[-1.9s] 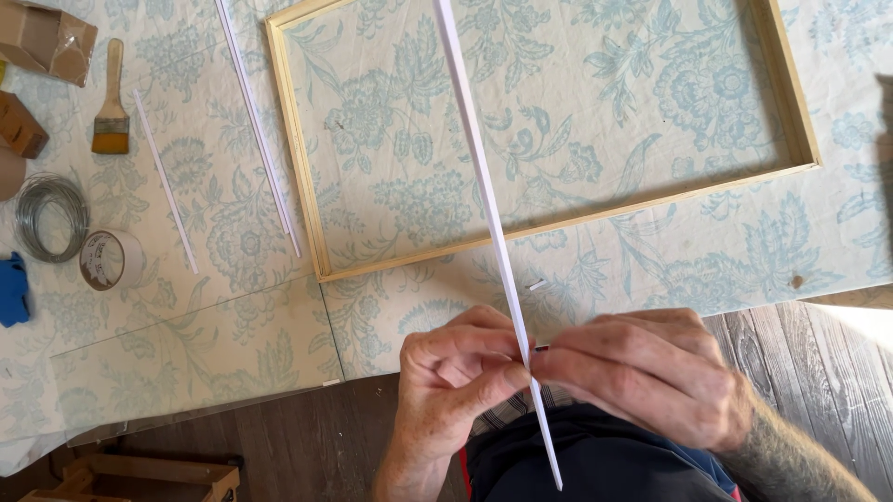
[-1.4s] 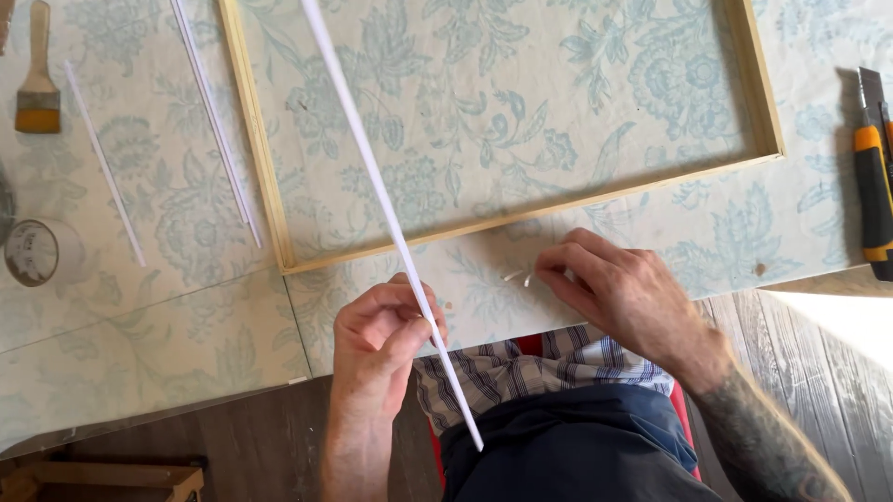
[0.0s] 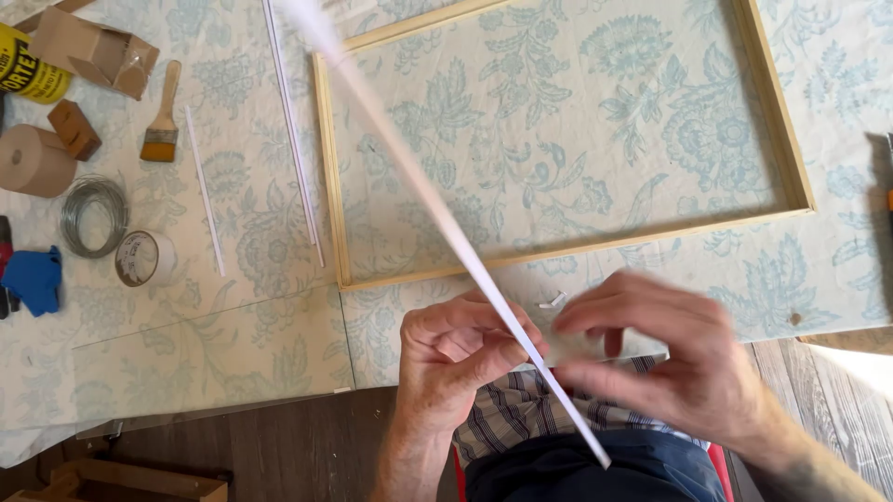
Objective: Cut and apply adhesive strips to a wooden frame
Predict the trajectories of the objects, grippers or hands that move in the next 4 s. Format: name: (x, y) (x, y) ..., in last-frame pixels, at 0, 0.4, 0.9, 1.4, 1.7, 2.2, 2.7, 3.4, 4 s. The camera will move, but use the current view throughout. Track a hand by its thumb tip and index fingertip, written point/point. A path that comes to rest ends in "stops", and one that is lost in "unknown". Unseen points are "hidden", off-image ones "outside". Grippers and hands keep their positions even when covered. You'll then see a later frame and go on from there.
long white adhesive strip: (460, 248) (463, 240) (464, 233) (462, 240) (464, 257) (473, 241) (477, 244) (481, 244) (528, 245)
left hand: (525, 353)/(517, 331) (529, 368)/(524, 336) (533, 377)/(527, 350) (543, 378)/(534, 353) (541, 379)/(534, 355) (547, 378)/(539, 356) (544, 379)/(539, 352) (550, 384)/(543, 359) (548, 378)/(544, 347)
right hand: (558, 381)/(560, 333) (543, 369)/(542, 337) (545, 382)/(549, 350) (550, 384)/(553, 355) (553, 381)/(557, 361) (565, 393)/(563, 361) (562, 392)/(560, 360) (572, 407)/(563, 366) (570, 372)/(564, 338)

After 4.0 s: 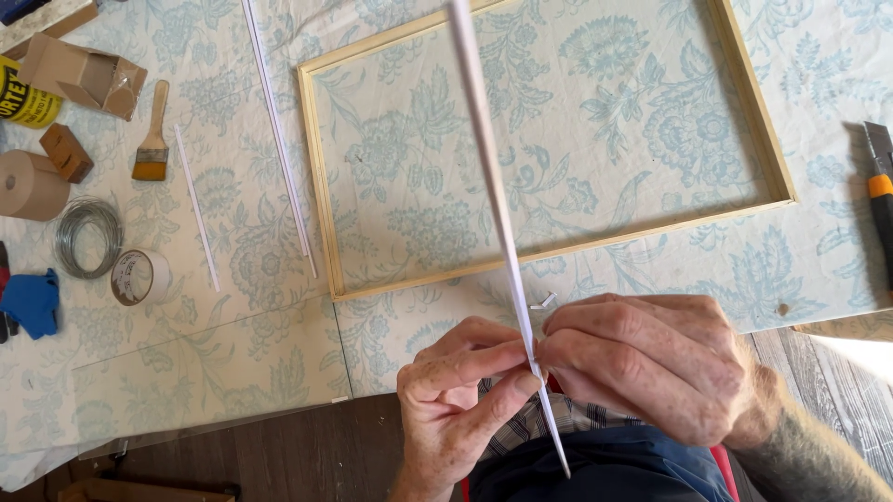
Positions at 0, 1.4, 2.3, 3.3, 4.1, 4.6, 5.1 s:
long white adhesive strip: (508, 251) (470, 261) (520, 340) (539, 373) (551, 388) stops
left hand: (534, 381)/(528, 351) (462, 338)/(471, 308) (518, 352)/(506, 331) (558, 395)/(529, 362) (566, 404)/(541, 382) stops
right hand: (551, 375)/(545, 342) (578, 286)/(573, 280) (565, 398)/(552, 373) (551, 420)/(553, 382) (567, 438)/(573, 402) (563, 422)/(578, 394) (565, 429)/(587, 402)

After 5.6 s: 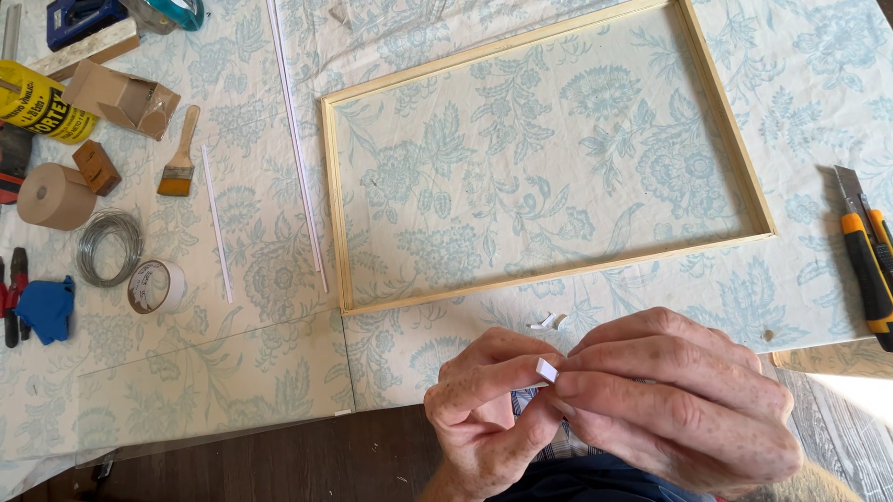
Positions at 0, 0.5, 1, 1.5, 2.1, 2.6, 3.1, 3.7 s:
long white adhesive strip: (551, 375) (550, 375) (550, 373) (551, 374) (571, 397) (574, 387) (569, 379) (348, 374)
left hand: (562, 394)/(550, 372) (560, 394)/(548, 370) (560, 390)/(548, 370) (560, 398)/(548, 371) (564, 394)/(546, 373) (570, 389)/(558, 363) (566, 387)/(547, 355) (261, 343)/(206, 327)
right hand: (567, 419)/(572, 382) (573, 426)/(569, 383) (564, 425)/(570, 381) (575, 439)/(562, 387) (580, 415)/(562, 370) (580, 407)/(571, 353) (578, 375)/(581, 351) (575, 322)/(575, 316)

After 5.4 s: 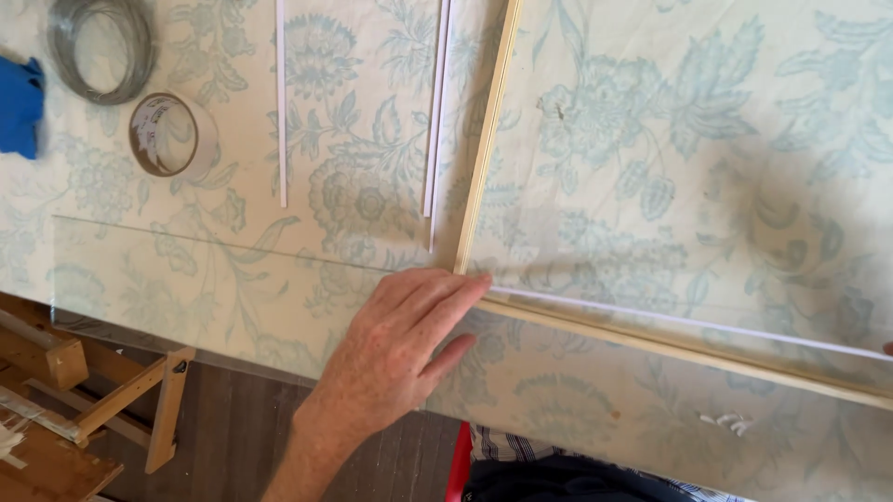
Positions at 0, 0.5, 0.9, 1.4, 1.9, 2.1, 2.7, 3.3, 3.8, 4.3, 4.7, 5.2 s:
long white adhesive strip: (684, 321) (656, 312) (675, 338) (722, 343) (739, 344) (727, 344) (717, 362) (670, 371) (703, 371) (638, 374) (698, 358) (752, 355)
left hand: (471, 329)/(484, 279) (469, 300)/(499, 265) (466, 300)/(506, 275) (450, 297)/(468, 289) (507, 198)/(525, 175) (493, 235)/(507, 208) (419, 315)/(465, 305) (377, 334)/(399, 318) unknown

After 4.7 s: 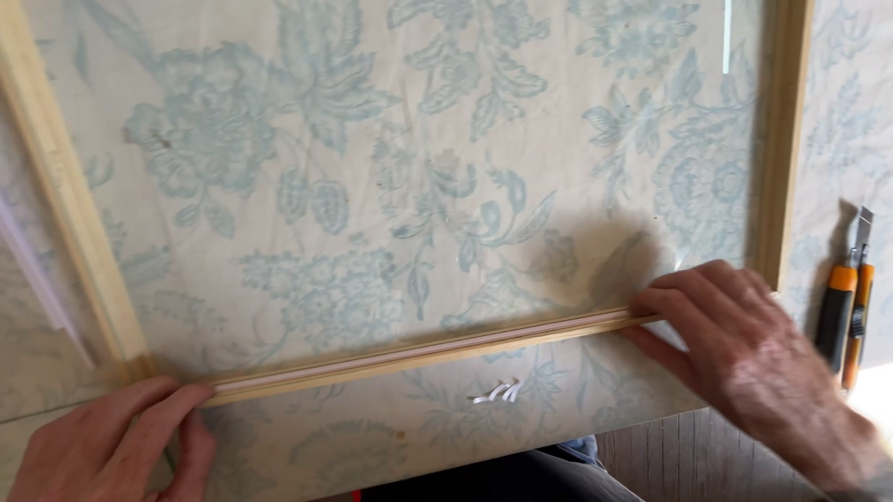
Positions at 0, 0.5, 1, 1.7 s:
long white adhesive strip: (453, 343) (470, 342) (384, 378) (491, 344)
left hand: (181, 417)/(202, 381) (189, 414)/(198, 390) (149, 410)/(144, 392) (168, 420)/(161, 408)
right hand: (632, 339)/(636, 302) (434, 360)/(450, 340) (216, 406)/(237, 389) (220, 398)/(209, 410)

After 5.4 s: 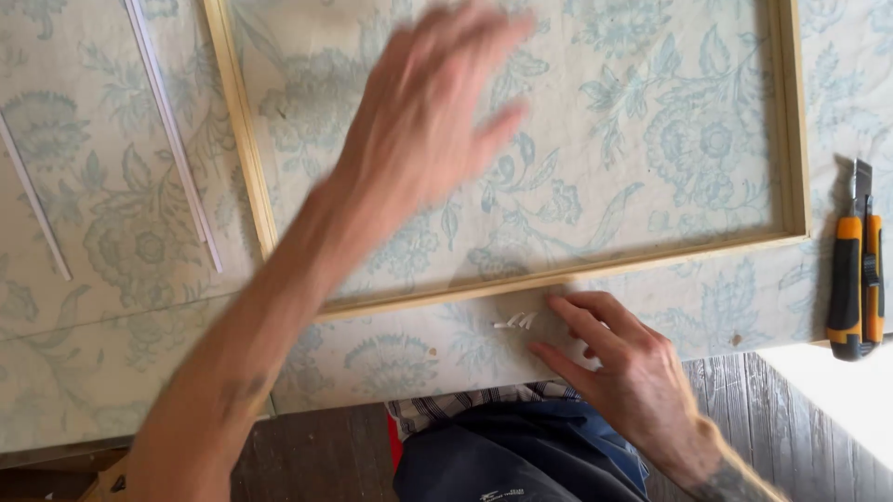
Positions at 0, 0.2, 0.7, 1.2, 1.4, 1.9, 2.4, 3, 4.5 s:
long white adhesive strip: (167, 98) (167, 98) (167, 98) (167, 98) (167, 98) (167, 98) (167, 98) (108, 19) (872, 480)
white backing paper scraps: (515, 322) (527, 326) (549, 315) (43, 199) (23, 177) outside stops
left hand: (521, 143)/(524, 69) (460, 294)/(453, 246) (305, 453)/(292, 411) outside/(209, 473) (190, 494)/(172, 461) (138, 458)/(111, 430) (168, 242)/(166, 236) (206, 246)/(200, 256) outside
right hand: (536, 349)/(549, 304) (517, 338)/(523, 307) (528, 311)/(523, 292) (32, 198)/(24, 201) (9, 177)/(6, 182) outside outside (184, 121)/(177, 121) (801, 424)/(820, 399)

